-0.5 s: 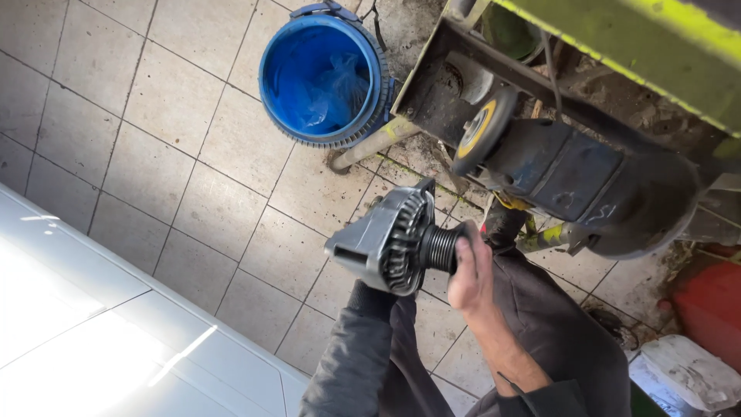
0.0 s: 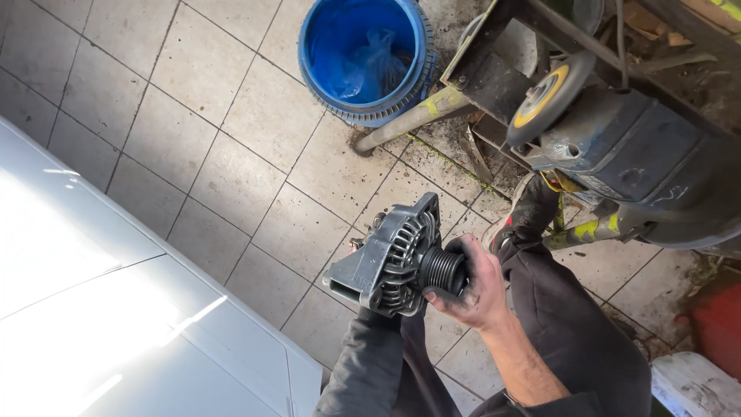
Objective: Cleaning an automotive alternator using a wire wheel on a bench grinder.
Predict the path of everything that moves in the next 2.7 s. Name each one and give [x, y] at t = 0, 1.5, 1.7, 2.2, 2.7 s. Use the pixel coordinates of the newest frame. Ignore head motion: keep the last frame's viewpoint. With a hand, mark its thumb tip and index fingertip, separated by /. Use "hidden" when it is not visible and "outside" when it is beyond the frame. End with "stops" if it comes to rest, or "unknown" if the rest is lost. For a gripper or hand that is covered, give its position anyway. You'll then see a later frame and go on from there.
silver alternator with black pulley: [399, 259] [390, 250] [396, 254] [398, 249] [400, 244]
left hand: [360, 243]/[392, 229] [334, 234]/[354, 234] [335, 231]/[348, 237] [348, 248]/[369, 241] [351, 238]/[364, 241]
right hand: [422, 291]/[450, 252] [425, 289]/[442, 258] [435, 289]/[448, 263] [421, 281]/[427, 275] [426, 268]/[433, 273]

